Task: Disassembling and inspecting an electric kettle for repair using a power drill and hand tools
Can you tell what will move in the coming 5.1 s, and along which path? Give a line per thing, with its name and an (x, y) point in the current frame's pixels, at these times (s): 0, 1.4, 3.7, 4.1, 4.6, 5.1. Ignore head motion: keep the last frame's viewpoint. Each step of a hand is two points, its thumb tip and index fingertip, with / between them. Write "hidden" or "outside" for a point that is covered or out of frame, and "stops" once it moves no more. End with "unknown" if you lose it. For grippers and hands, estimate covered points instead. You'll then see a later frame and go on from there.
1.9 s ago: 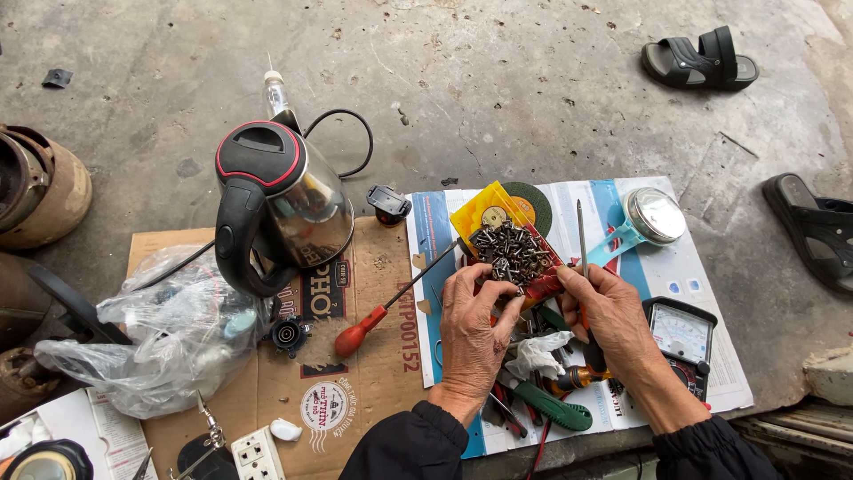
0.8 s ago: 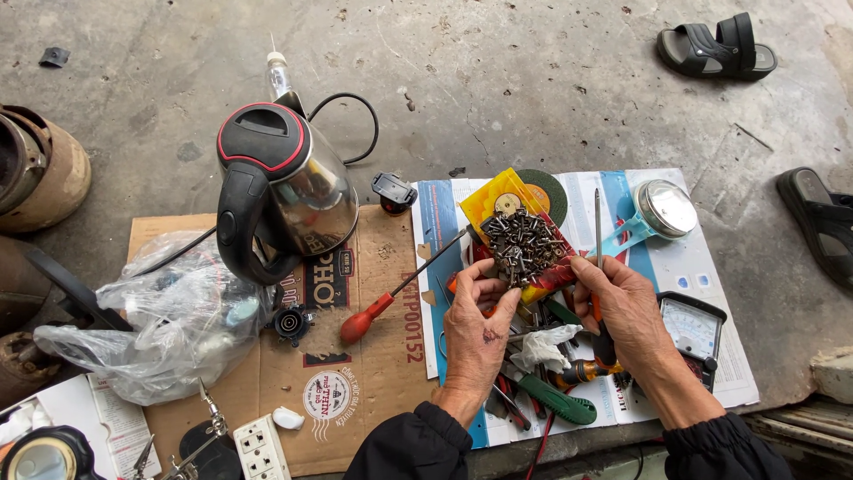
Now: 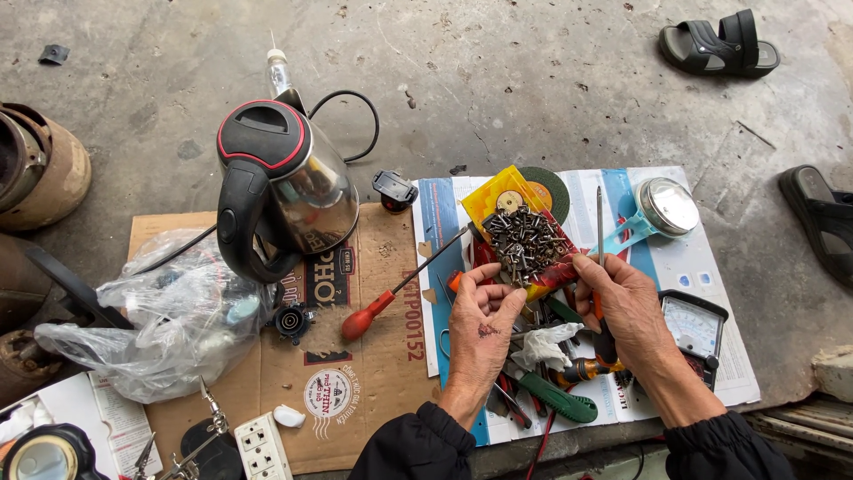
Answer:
yellow and red tray of screws: (520, 233) (519, 235) (545, 219) (534, 226) stops
screwdriver with orange and black handle: (598, 287) (597, 288) (618, 285) (610, 292) stops
small metal screw: hidden (519, 294) (386, 467) (383, 467) (383, 464) hidden
left hand: (520, 290)/(497, 267) (520, 299)/(518, 297) (369, 435)/(378, 430) (361, 438)/(373, 426) (360, 437)/(372, 422) (367, 437)/(365, 424)
right hand: (578, 258)/(574, 272) (575, 259)/(577, 278) (591, 245)/(601, 261) (585, 256)/(594, 265) stops

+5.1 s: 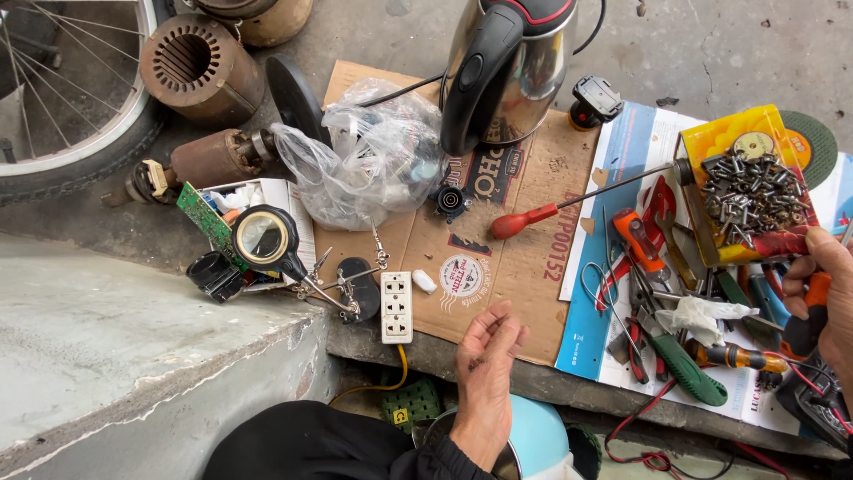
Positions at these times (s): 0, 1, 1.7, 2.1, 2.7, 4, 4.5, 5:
yellow and red tray of screws: (749, 185) (746, 206) (750, 216) (722, 215) (739, 207) (749, 197) (747, 192) (748, 184)
screwdriver with orange and black handle: (818, 284) (807, 285) (796, 317) (764, 303) (777, 312) (796, 286) (820, 251) (811, 269)
left hand: (515, 319)/(508, 309) outside/(487, 463) outside/(505, 459) outside/(502, 460) outside/(503, 462) outside/(476, 477) (478, 473)/(480, 465) (521, 295)/(517, 286)
right hand: (810, 236)/(803, 249) (799, 221)/(815, 252) (808, 227)/(798, 255) (782, 225)/(755, 254) (789, 223)/(774, 246) (798, 223)/(785, 245) (792, 226)/(788, 254) (805, 228)/(786, 247)

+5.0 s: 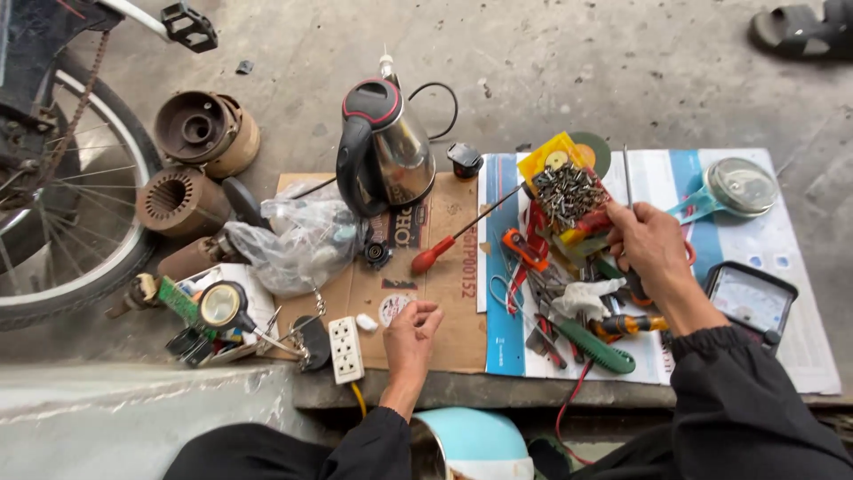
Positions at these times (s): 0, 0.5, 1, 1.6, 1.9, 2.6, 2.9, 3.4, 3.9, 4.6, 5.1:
yellow and red tray of screws: (565, 185) (568, 191) (566, 190) (571, 184) (569, 179) (559, 163) (560, 162) (552, 165) (554, 176) (561, 182) (562, 184)
screwdriver with orange and black handle: (630, 233) (637, 244) (635, 221) (632, 222) (630, 220) (629, 223) (630, 219) (623, 215) (624, 220) stops
left hand: (441, 312)/(437, 306) (407, 271)/(407, 277) (506, 206)/(514, 181) (572, 199)/(562, 170) (565, 198)/(565, 175) (590, 195)/(580, 162) (589, 191)/(583, 163) (581, 189)/(571, 176) (568, 197)/(563, 190) (571, 196)/(563, 182) (562, 185)/(558, 169)

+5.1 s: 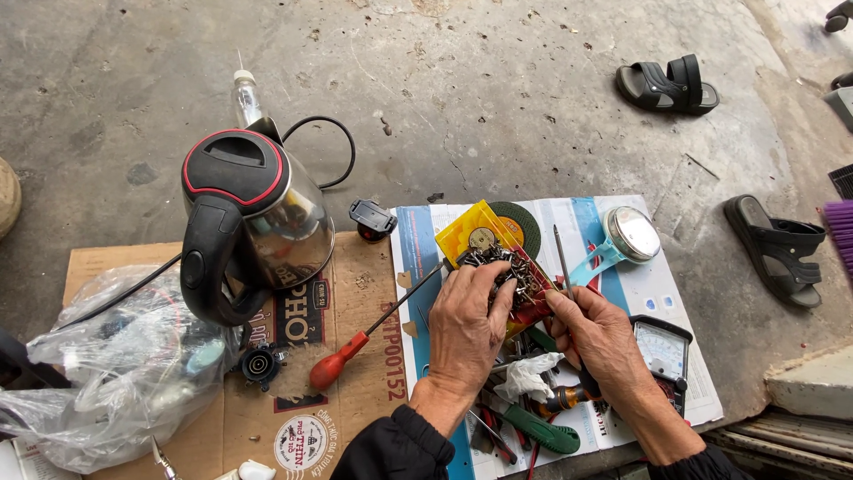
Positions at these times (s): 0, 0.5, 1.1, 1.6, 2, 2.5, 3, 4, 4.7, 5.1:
left hand: (511, 281)/(505, 263) (494, 281)/(502, 271) (521, 305)/(515, 280) (507, 303)/(503, 278) (504, 302)/(492, 273) (493, 295)/(483, 269) (495, 294)/(484, 275) (488, 285)/(490, 270) (475, 306)/(477, 296) (469, 309)/(478, 301)

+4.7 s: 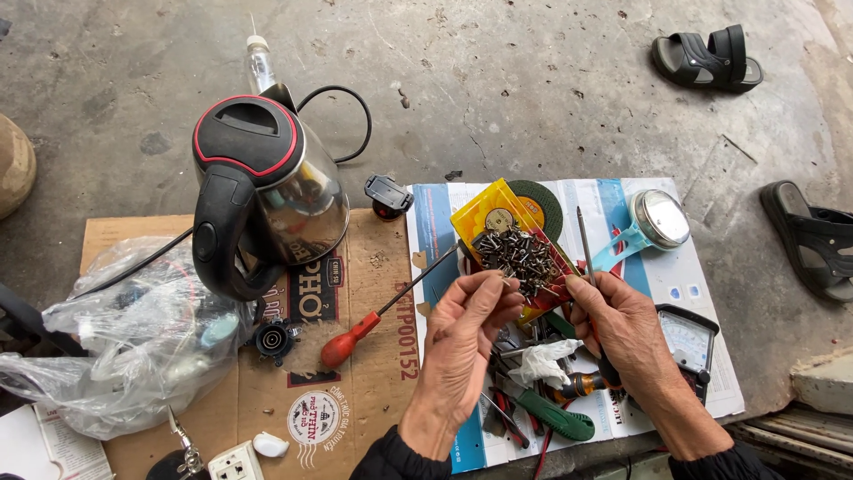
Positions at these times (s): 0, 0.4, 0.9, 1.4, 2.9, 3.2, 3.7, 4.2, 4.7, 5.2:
yellow and red tray of screws: (514, 249) (513, 249) (515, 252) (472, 290) stops
screwdriver with orange and black handle: (593, 295) (594, 295) (592, 285) (545, 324) outside outside outside outside outside (440, 417)
small metal screw: (507, 279) (501, 287) hidden hidden outside outside outside hidden hidden hidden
left hand: (495, 286)/(497, 276) (489, 289)/(497, 281) (665, 392)/(670, 366) unknown
right hand: (571, 280)/(574, 298) (570, 280)/(577, 300) (568, 283)/(580, 303) (516, 321)/(521, 337) outside outside outside outside outside (415, 420)/(413, 414)

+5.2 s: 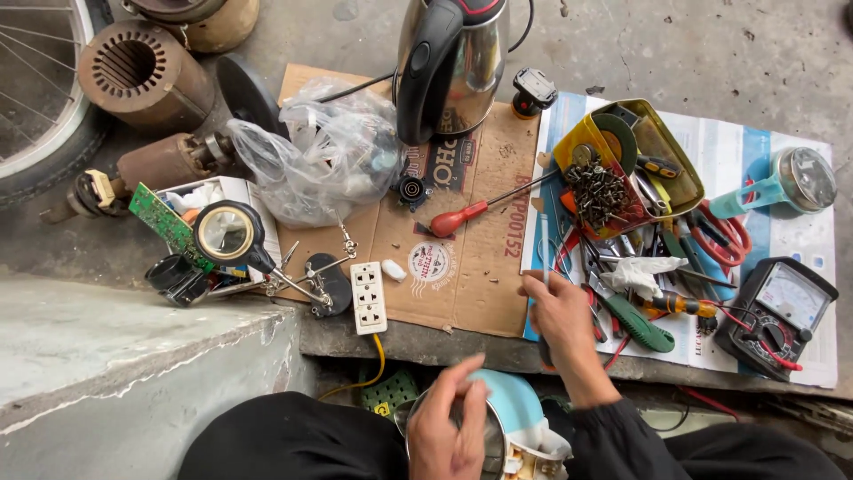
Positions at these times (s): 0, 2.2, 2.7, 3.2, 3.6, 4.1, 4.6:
screwdriver with orange and black handle: (546, 283) hidden (578, 462) outside outside outside outside
left hand: (479, 383)/(484, 359) (551, 451)/(556, 447) outside outside outside outside outside

